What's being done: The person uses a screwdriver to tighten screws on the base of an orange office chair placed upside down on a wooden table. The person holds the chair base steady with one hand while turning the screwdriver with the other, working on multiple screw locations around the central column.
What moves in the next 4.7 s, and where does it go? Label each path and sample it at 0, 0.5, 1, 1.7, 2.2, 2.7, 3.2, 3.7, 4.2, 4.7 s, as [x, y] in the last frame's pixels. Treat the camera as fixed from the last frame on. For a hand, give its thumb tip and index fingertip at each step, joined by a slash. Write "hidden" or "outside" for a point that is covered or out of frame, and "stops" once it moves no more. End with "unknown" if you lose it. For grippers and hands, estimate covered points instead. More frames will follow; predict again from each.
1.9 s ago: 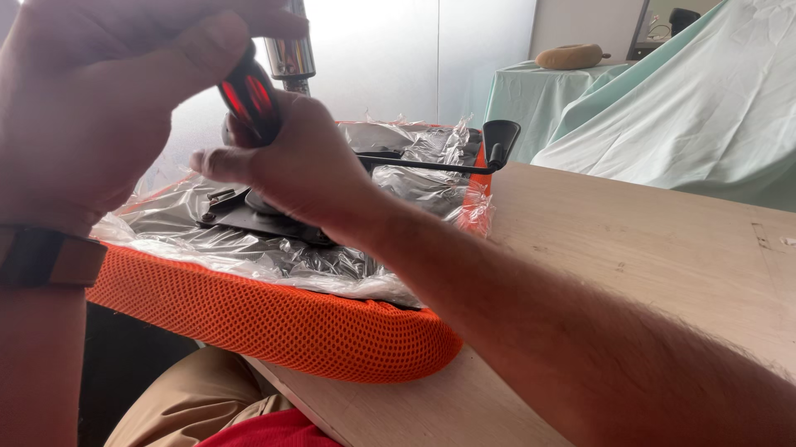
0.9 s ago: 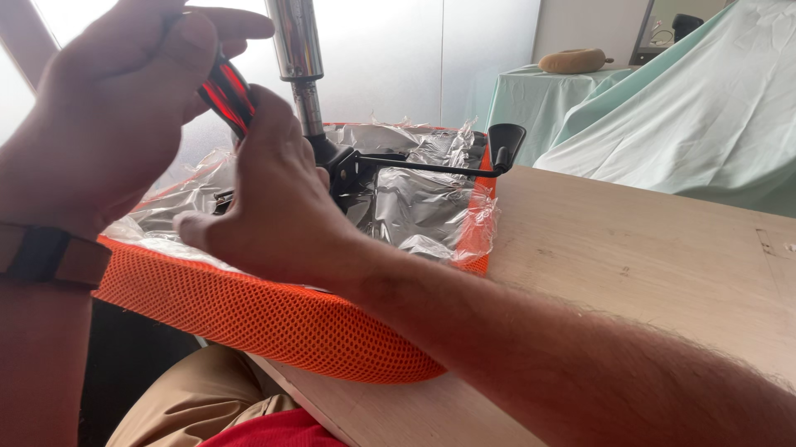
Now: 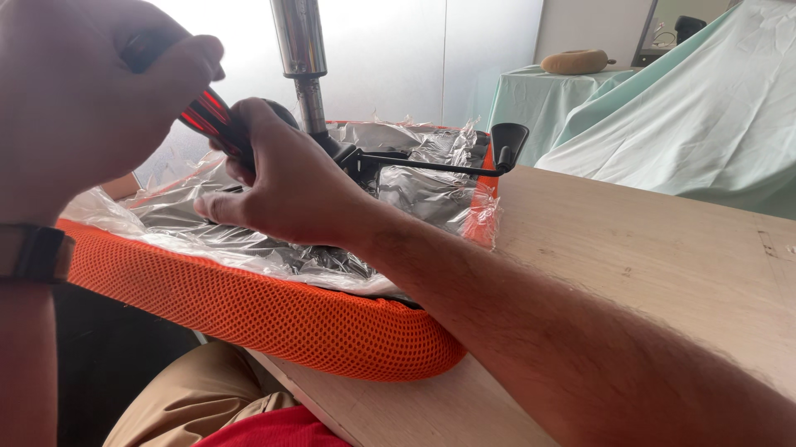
red and black screwdriver: [221, 127] [229, 110] [230, 107] [242, 99] [216, 108] [277, 96] [243, 98] [237, 87] [282, 105] [227, 95]
left hand: [216, 43]/[203, 59] [195, 39]/[218, 40] [159, 28]/[203, 26] [175, 23]/[206, 30] [153, 29]/[157, 2] [238, 60]/[256, 33] [223, 53]/[237, 47] [221, 108]/[245, 41] [259, 54]/[290, 25] [196, 55]/[178, 60]
right hand: [202, 216]/[229, 147] [197, 185]/[233, 103] [197, 193]/[226, 130] [196, 170]/[230, 136] [156, 211]/[225, 94] [246, 170]/[283, 136] [208, 177]/[235, 142] [190, 191]/[247, 114] [220, 168]/[244, 152] [174, 205]/[234, 99]

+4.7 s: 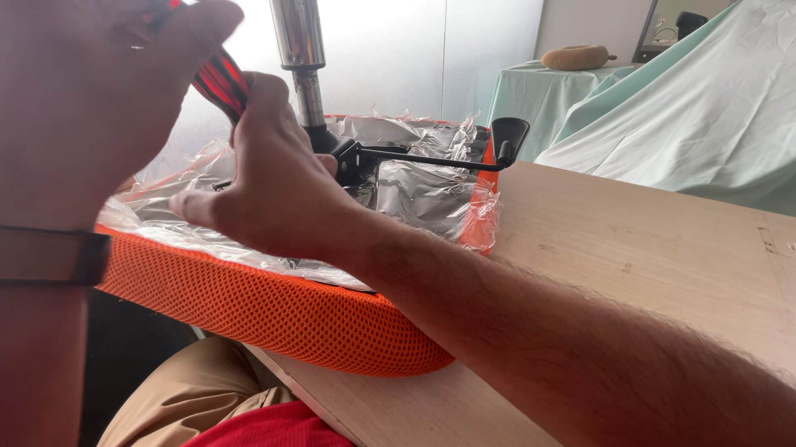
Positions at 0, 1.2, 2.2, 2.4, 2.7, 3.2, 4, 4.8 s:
red and black screwdriver: [226, 89] [262, 102] [229, 98] [248, 104] [263, 102] [247, 79] [262, 88] [286, 78]
left hand: [195, 48]/[177, 54] [220, 65]/[231, 47] [190, 53]/[205, 7] [222, 53]/[230, 34] [223, 50]/[252, 31] [217, 43]/[202, 36] [219, 44]/[236, 15] [238, 33]/[245, 40]
right hand: [173, 200]/[234, 94] [204, 163]/[247, 154] [180, 195]/[239, 109] [198, 179]/[226, 113] [205, 165]/[262, 160] [208, 180]/[247, 107] [225, 169]/[253, 136] [241, 146]/[275, 125]

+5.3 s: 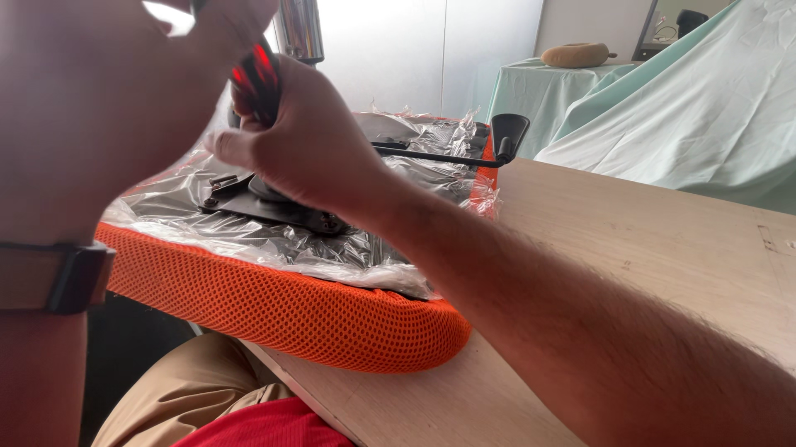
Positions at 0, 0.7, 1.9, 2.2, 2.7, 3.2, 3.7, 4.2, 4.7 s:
red and black screwdriver: [257, 87] [234, 76] [244, 68] [258, 77] [230, 61] [292, 67] [269, 94] [235, 71] [237, 76]
left hand: [246, 49]/[243, 26] [222, 38]/[212, 5] [220, 15]/[201, 13] [239, 27]/[231, 30] [182, 39]/[185, 14] [263, 30]/[219, 68] [256, 52]/[252, 41] unknown
right hand: [213, 150]/[233, 116] [204, 178]/[237, 105] [181, 156]/[229, 75] [212, 146]/[232, 72] [171, 165]/[237, 19] [233, 117]/[230, 105] [192, 142]/[216, 126] [174, 189]/[243, 51] [177, 161]/[242, 68]

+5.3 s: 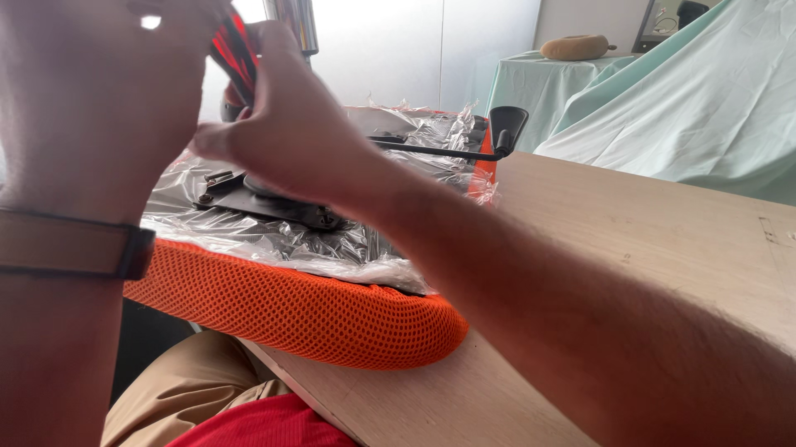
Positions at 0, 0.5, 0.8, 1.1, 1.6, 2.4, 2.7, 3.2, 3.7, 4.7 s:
red and black screwdriver: [238, 62] [276, 71] [222, 70] [228, 89] [208, 62] [231, 87] [224, 77] [237, 98] [249, 99] [248, 99]
left hand: [175, 38]/[172, 14] [259, 4]/[273, 45] [190, 41]/[180, 21] [188, 80]/[201, 36] [182, 55]/[184, 11] [228, 13]/[176, 14] [207, 6]/[184, 7] [207, 4]/outside outside/[206, 38] [236, 12]/[185, 32]
right hand: [185, 143]/[225, 49] [216, 143]/[240, 132] [164, 154]/[214, 60] [187, 162]/[212, 105] [135, 162]/[206, 38] [185, 144]/[215, 82] [227, 115]/[217, 100] [210, 164]/[239, 100] [252, 162]/[266, 126] [227, 143]/[224, 107]

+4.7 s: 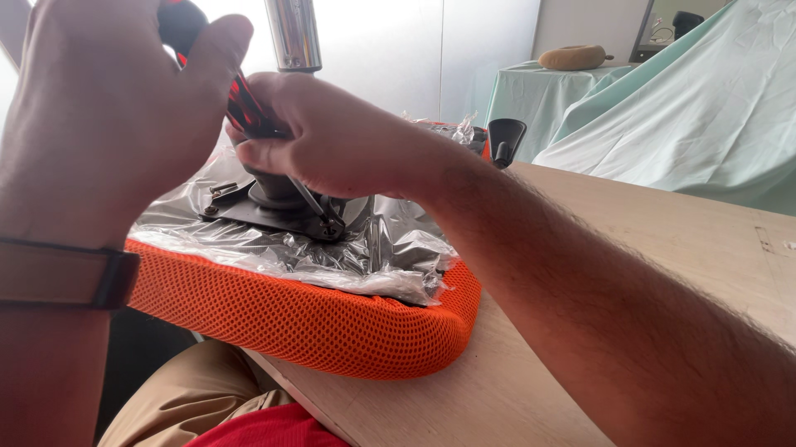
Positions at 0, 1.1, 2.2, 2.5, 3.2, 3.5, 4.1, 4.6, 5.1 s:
left hand: [236, 30]/[187, 49] [235, 54]/[194, 52] [209, 41]/[195, 63] [244, 64]/[199, 79] [238, 54]/[204, 59] [241, 58]/[188, 65] [249, 63]/[203, 60] [241, 61]/[215, 60] [233, 62]/[193, 81]
right hand: [227, 155]/[224, 119] [232, 169]/[269, 129] [225, 159]/[234, 141] [237, 168]/[268, 144] [242, 159]/[257, 127] [233, 188]/[256, 118] [232, 173]/[258, 120] [250, 163]/[259, 127] [237, 148]/[234, 125]

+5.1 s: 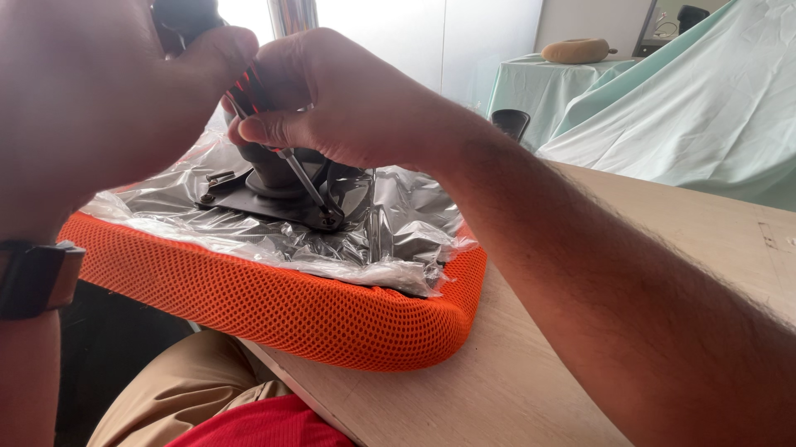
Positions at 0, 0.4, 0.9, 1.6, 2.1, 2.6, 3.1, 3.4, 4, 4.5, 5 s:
red and black screwdriver: [249, 96] [239, 102] [260, 104] [258, 97] [243, 94] [246, 102] [235, 106] [221, 107] [213, 109] [238, 103] [221, 113]
left hand: [234, 46]/[193, 66] [222, 37]/[174, 50] [243, 32]/[211, 57] [256, 27]/[214, 42] [224, 28]/[184, 48] [235, 33]/[194, 53] [226, 48]/[196, 55] [180, 39]/[158, 45] [176, 23]/[170, 24] [218, 22]/outside [188, 57]/[191, 0]
right hand: [238, 135]/[235, 112] [221, 157]/[242, 95] [250, 168]/[279, 130] [220, 136]/[225, 84] [234, 136]/[233, 116] [230, 152]/[269, 108] [217, 159]/[249, 99] [211, 160]/[216, 112] [218, 154]/[227, 121] [227, 165]/[267, 124] [225, 165]/[225, 135]

